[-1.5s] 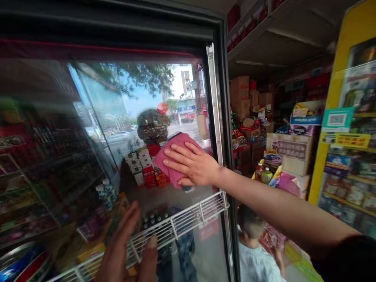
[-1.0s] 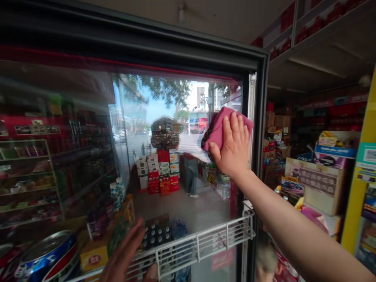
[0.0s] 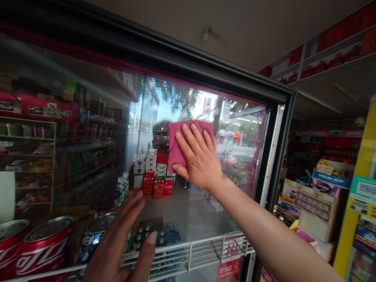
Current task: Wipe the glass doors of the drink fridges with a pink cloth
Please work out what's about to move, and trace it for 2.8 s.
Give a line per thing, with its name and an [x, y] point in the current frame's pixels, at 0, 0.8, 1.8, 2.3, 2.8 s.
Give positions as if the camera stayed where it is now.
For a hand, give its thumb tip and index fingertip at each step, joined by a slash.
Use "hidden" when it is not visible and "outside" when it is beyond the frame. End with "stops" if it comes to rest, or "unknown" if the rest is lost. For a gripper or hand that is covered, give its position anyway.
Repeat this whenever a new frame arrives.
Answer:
pink cloth: [189, 146] [152, 129] [119, 113] [48, 103] outside
left hand: [147, 234]/[142, 203] [105, 181]/[88, 147] outside outside outside
right hand: [173, 165]/[177, 134] [127, 148]/[140, 113] [94, 132]/[108, 94] [11, 127]/[18, 77] outside

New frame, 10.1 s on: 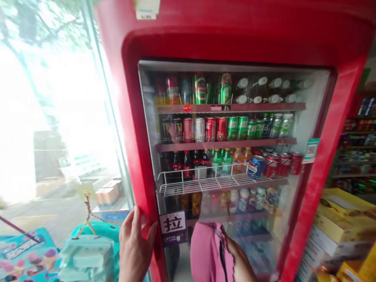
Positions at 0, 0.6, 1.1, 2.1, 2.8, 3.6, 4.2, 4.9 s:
pink cloth: hidden [172, 123] [172, 158] [170, 151] [165, 93] [214, 110] [191, 156] [192, 137]
left hand: [152, 221]/[136, 205] [156, 209]/[143, 194] [159, 197]/[147, 180] [158, 181]/[145, 161] [168, 161]/[157, 139] [182, 177]/[173, 157] [192, 179]/[181, 161] [203, 153]/[193, 132]

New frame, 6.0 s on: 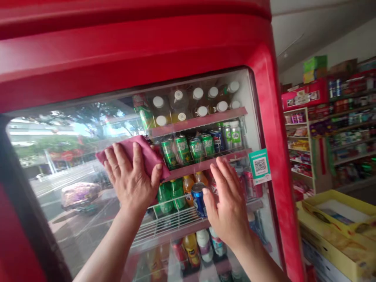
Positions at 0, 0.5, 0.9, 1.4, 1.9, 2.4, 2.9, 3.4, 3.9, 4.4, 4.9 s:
pink cloth: [133, 163] [181, 168] [212, 172] [220, 116] [229, 164] [245, 137] [216, 177] [229, 183] [187, 191] [186, 202] [131, 215]
right hand: [209, 189]/[212, 164] [251, 197]/[257, 172] [258, 213]/[258, 188] [287, 204]/[294, 177] [284, 214]/[284, 187] [287, 215]/[287, 189] [284, 223]/[281, 198] [273, 225]/[269, 201] [255, 229]/[251, 207] [228, 228]/[224, 205] [209, 237]/[204, 214]

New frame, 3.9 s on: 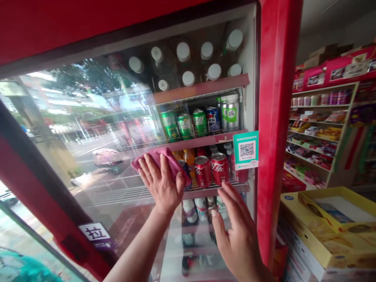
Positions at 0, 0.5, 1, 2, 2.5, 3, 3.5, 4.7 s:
pink cloth: [160, 167] [161, 177] [110, 180] [77, 201] [99, 206] [80, 210] [124, 209] [165, 202]
left hand: [183, 173]/[165, 155] [183, 184]/[168, 165] [138, 183]/[110, 170] [96, 208]/[87, 191] [119, 213]/[101, 197] [113, 213]/[84, 200] [149, 214]/[129, 201] [188, 209]/[171, 193]
right hand: [218, 210]/[219, 191] [189, 205]/[188, 185] [171, 209]/[168, 190] [135, 224]/[133, 206] [106, 242]/[103, 223] [136, 234]/[133, 215] [149, 221]/[143, 207] [210, 204]/[206, 195]

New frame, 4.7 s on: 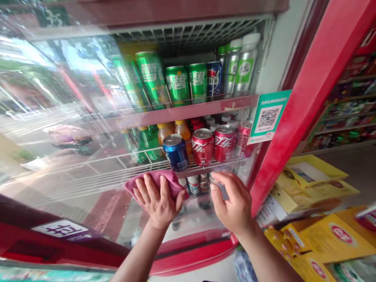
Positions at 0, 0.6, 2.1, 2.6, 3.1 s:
pink cloth: [156, 186] [194, 180] [240, 164] [173, 170] [192, 151]
left hand: [185, 190]/[163, 177] [215, 184]/[207, 170] [205, 204]/[216, 187] [169, 207]/[161, 194] [104, 256]/[64, 253]
right hand: [216, 185]/[212, 176] [227, 194]/[234, 165] [220, 176]/[242, 157] [159, 190]/[152, 172] [170, 167]/[191, 135]

